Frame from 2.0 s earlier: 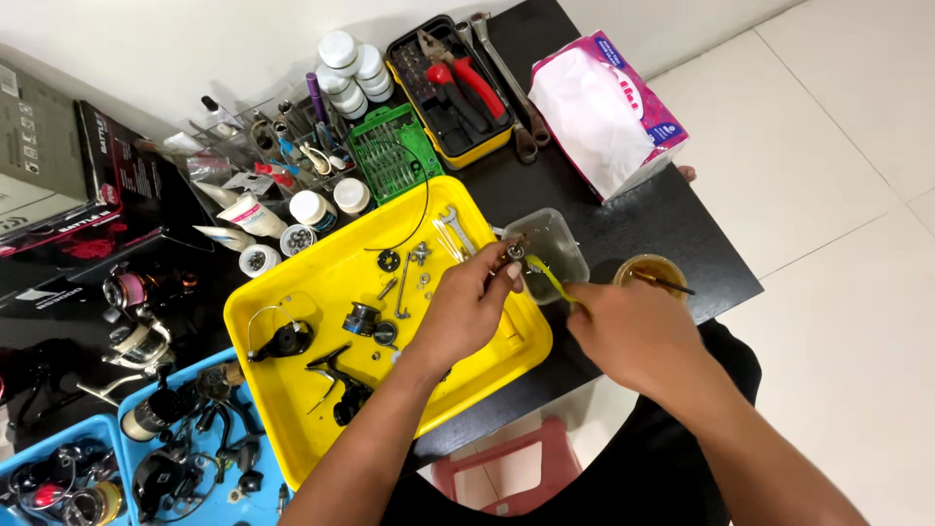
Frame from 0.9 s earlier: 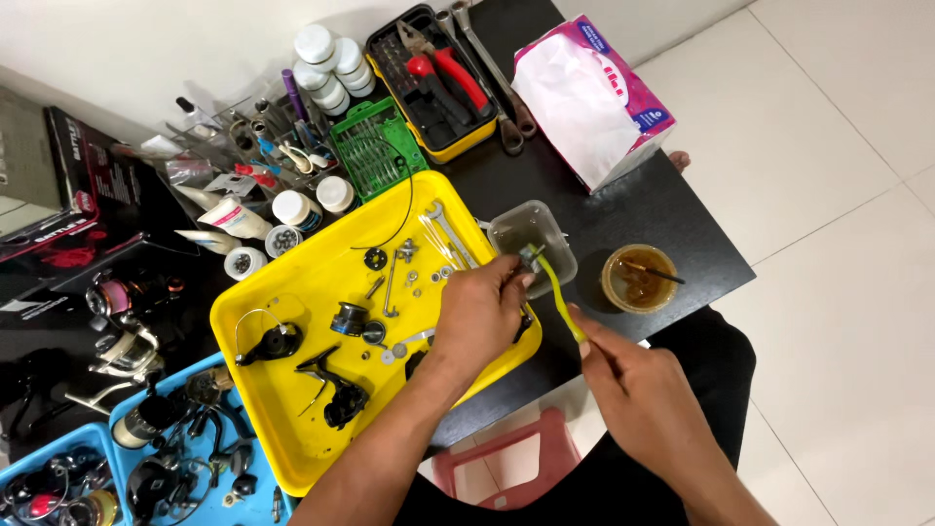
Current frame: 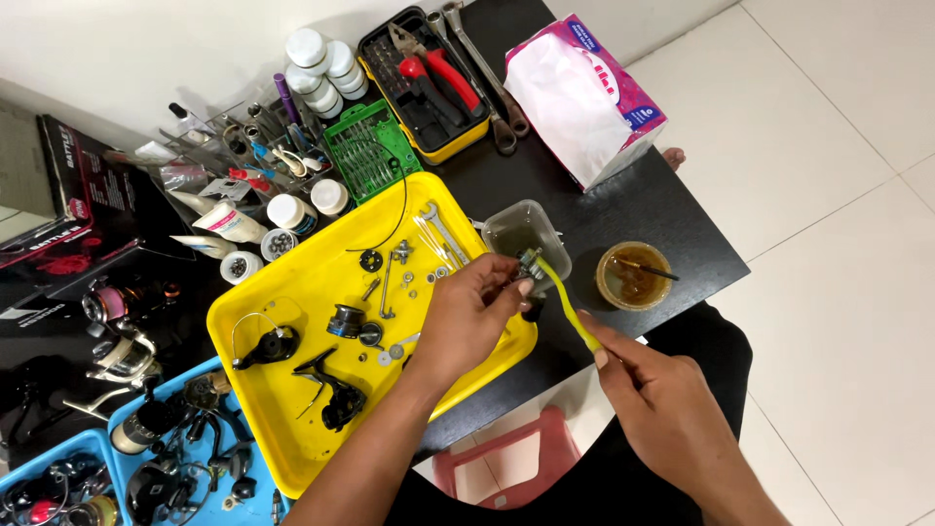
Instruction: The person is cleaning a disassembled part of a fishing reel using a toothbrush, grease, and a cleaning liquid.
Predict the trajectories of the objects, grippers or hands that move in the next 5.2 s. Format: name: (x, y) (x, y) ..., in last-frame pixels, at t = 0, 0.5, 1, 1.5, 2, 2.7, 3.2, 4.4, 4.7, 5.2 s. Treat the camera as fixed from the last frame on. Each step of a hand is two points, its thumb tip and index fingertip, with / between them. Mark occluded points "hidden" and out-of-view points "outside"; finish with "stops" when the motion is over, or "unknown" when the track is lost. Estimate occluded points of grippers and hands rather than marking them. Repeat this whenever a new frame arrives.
yellow-green toothbrush: (571, 313) (570, 318) (572, 314) (565, 301) (579, 292) (567, 323) (562, 323) (555, 315) (555, 317) (556, 324)
metal reel handle with black knob: (523, 283) (519, 283) (521, 278) (510, 263) (501, 286) (514, 290) (514, 285) (513, 286) (509, 276) (510, 278)
left hand: (526, 285)/(524, 277) (526, 286)/(516, 280) (526, 288)/(514, 285) (513, 274)/(502, 266) (500, 265)/(504, 263) (517, 271)/(520, 272) (516, 279)/(517, 276) (514, 276)/(514, 274) (506, 271)/(509, 267) (506, 271)/(509, 268)
right hand: (605, 361)/(576, 315) (605, 372)/(577, 323) (606, 354)/(577, 316) (581, 320)/(562, 297) (606, 323)/(578, 284) (591, 364)/(572, 317) (582, 364)/(566, 318) (577, 356)/(560, 309) (575, 365)/(559, 314) (577, 373)/(563, 325)

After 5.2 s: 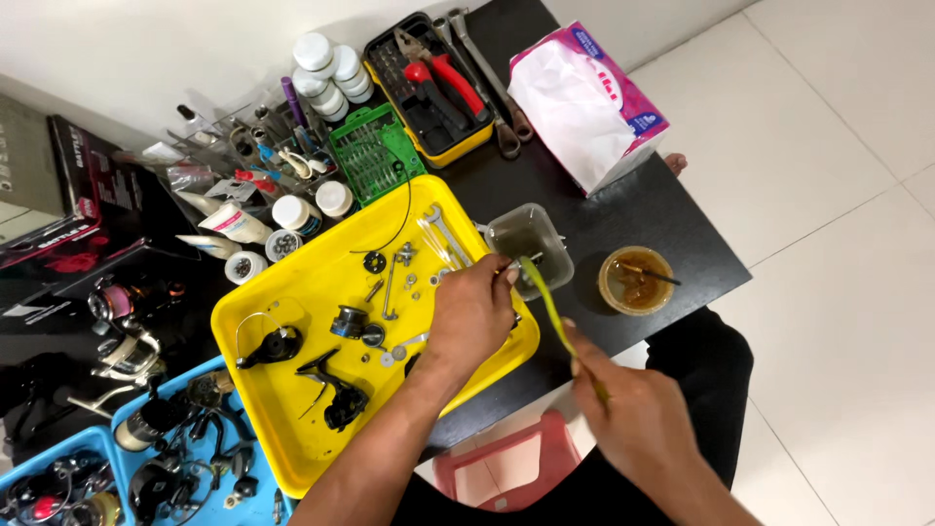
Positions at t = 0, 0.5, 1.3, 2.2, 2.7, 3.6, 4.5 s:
yellow-green toothbrush: (558, 324) (551, 296) (583, 318) (568, 318) (570, 314) (571, 308) (559, 295)
metal reel handle with black knob: (513, 279) (492, 305) (521, 295) (513, 298) (506, 302) (510, 298) (432, 361)
left hand: (509, 272)/(512, 269) (489, 281)/(503, 267) (521, 283)/(523, 272) (513, 276)/(518, 274) (513, 275)/(529, 287) (522, 279)/(540, 287) (413, 397)/(411, 373)
right hand: (579, 374)/(566, 325) (561, 314)/(552, 298) (620, 366)/(596, 324) (600, 360)/(578, 325) (604, 350)/(580, 315) (605, 343)/(581, 310) (598, 336)/(571, 300)

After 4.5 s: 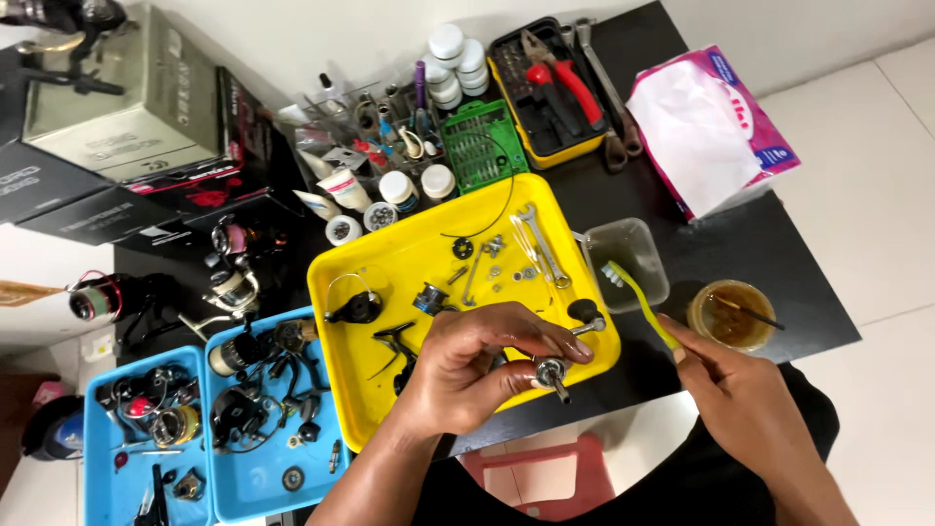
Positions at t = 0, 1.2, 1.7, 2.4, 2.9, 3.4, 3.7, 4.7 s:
yellow-green toothbrush: (650, 314) (641, 312) (675, 337) (660, 331) (653, 341) (660, 335) (653, 338) (662, 353)
metal reel handle with black knob: (567, 342) (565, 291) (602, 309) (608, 310) (597, 311) (600, 311) (604, 315) (594, 304)
left hand: (541, 371)/(545, 348) (571, 282)/(570, 271) (615, 279)/(612, 287) (620, 281)/(617, 287) (606, 280)/(607, 286) (610, 282)/(607, 289) (613, 285)/(609, 289) (600, 274)/(601, 281)
right hand: (686, 362)/(661, 321) (649, 335)/(640, 318) (699, 385)/(681, 339) (680, 384)/(670, 333) (675, 390)/(661, 341) (677, 380)/(671, 333) (672, 382)/(662, 335) (680, 399)/(667, 351)

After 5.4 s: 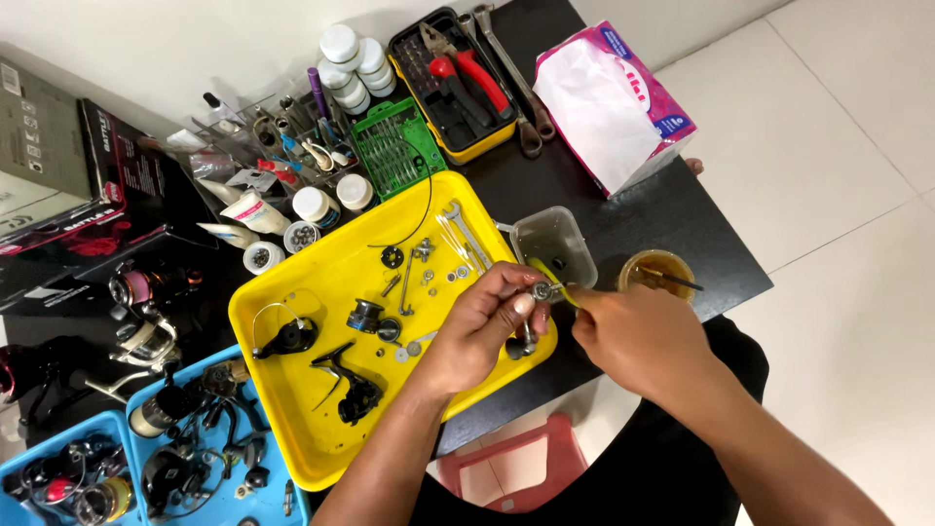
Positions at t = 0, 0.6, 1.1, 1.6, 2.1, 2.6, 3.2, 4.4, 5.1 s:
yellow-green toothbrush: (565, 294) (592, 316) (589, 325) (589, 325) (587, 324) (586, 324) (571, 294) (584, 316) (576, 312)
metal reel handle with black knob: (530, 316) (535, 287) (534, 288) (539, 292) (539, 292) (538, 290) (517, 293) (537, 266) (537, 265)
left hand: (526, 299)/(545, 285) (536, 272)/(531, 268) (530, 281)/(532, 272) (542, 285)/(541, 279) (544, 290)/(540, 286) (539, 285)/(537, 282) (513, 289)/(529, 285) (544, 271)/(536, 277) (550, 272)/(540, 280)
right hand: (578, 315)/(585, 324) (620, 358)/(597, 318) (613, 366)/(592, 327) (612, 365)/(592, 326) (614, 360)/(592, 323) (611, 363)/(590, 324) (577, 313)/(578, 312) (609, 360)/(591, 320) (594, 351)/(581, 309)

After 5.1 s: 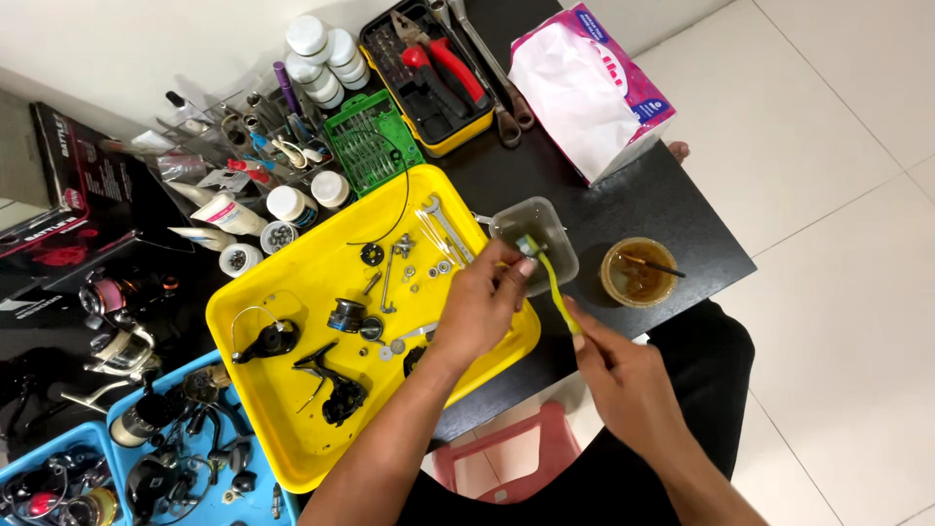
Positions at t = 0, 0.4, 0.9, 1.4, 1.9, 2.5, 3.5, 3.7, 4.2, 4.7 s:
yellow-green toothbrush: (560, 304) (550, 286) (557, 287) (570, 304) (572, 316) (556, 316) (558, 306) (560, 306) (563, 297) (556, 278)
metal reel handle with black knob: (519, 259) (505, 262) (514, 263) (522, 271) (511, 273) (506, 266) (517, 260) (518, 262) (511, 262) (517, 290)
left hand: (532, 264)/(522, 274) (499, 276)/(499, 244) (510, 268)/(510, 249) (515, 267)/(516, 263) (529, 282)/(516, 274) (510, 263)/(519, 270) (521, 261)/(532, 262) (523, 265)/(532, 267) (510, 279)/(518, 257) (508, 309)/(519, 279)
right hand: (579, 343)/(565, 300) (563, 306)/(552, 293) (570, 306)/(558, 288) (598, 358)/(576, 308) (595, 361)/(579, 315) (580, 366)/(564, 316) (577, 352)/(565, 307) (576, 349)/(565, 302) (584, 333)/(569, 293) (570, 306)/(557, 287)

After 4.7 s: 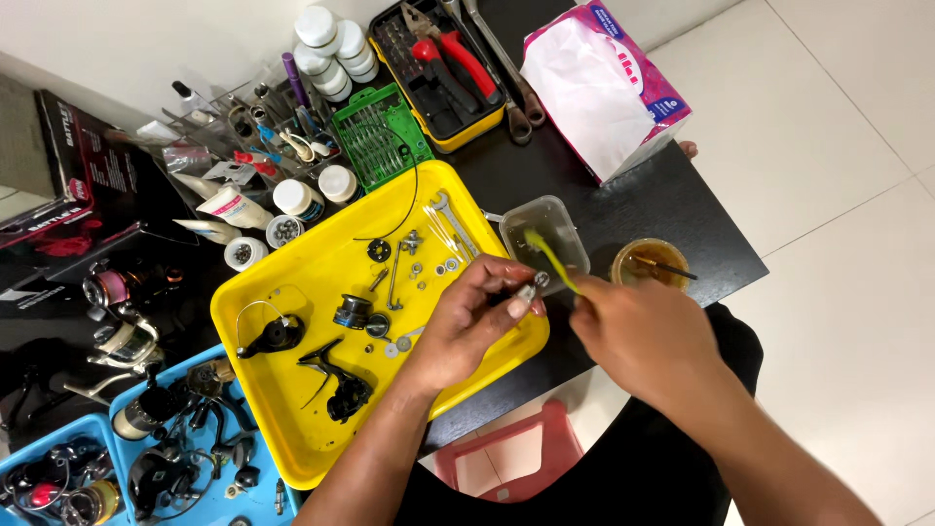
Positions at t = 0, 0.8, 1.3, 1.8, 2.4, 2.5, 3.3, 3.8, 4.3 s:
yellow-green toothbrush: (567, 278) (566, 312) (564, 307) (566, 310) (568, 304) (562, 314) (566, 306) (563, 313) (569, 303)
metal reel handle with black knob: (529, 289) (513, 267) stops
left hand: (519, 308)/(530, 278) (531, 254)/(527, 264) stops
right hand: (581, 306)/(567, 286) (583, 360)/(572, 311) (578, 352)/(568, 304) (578, 354)/(568, 307) (582, 344)/(572, 300) (578, 363)/(566, 313) (583, 358)/(571, 302) (580, 365)/(569, 313) (585, 351)/(575, 303)

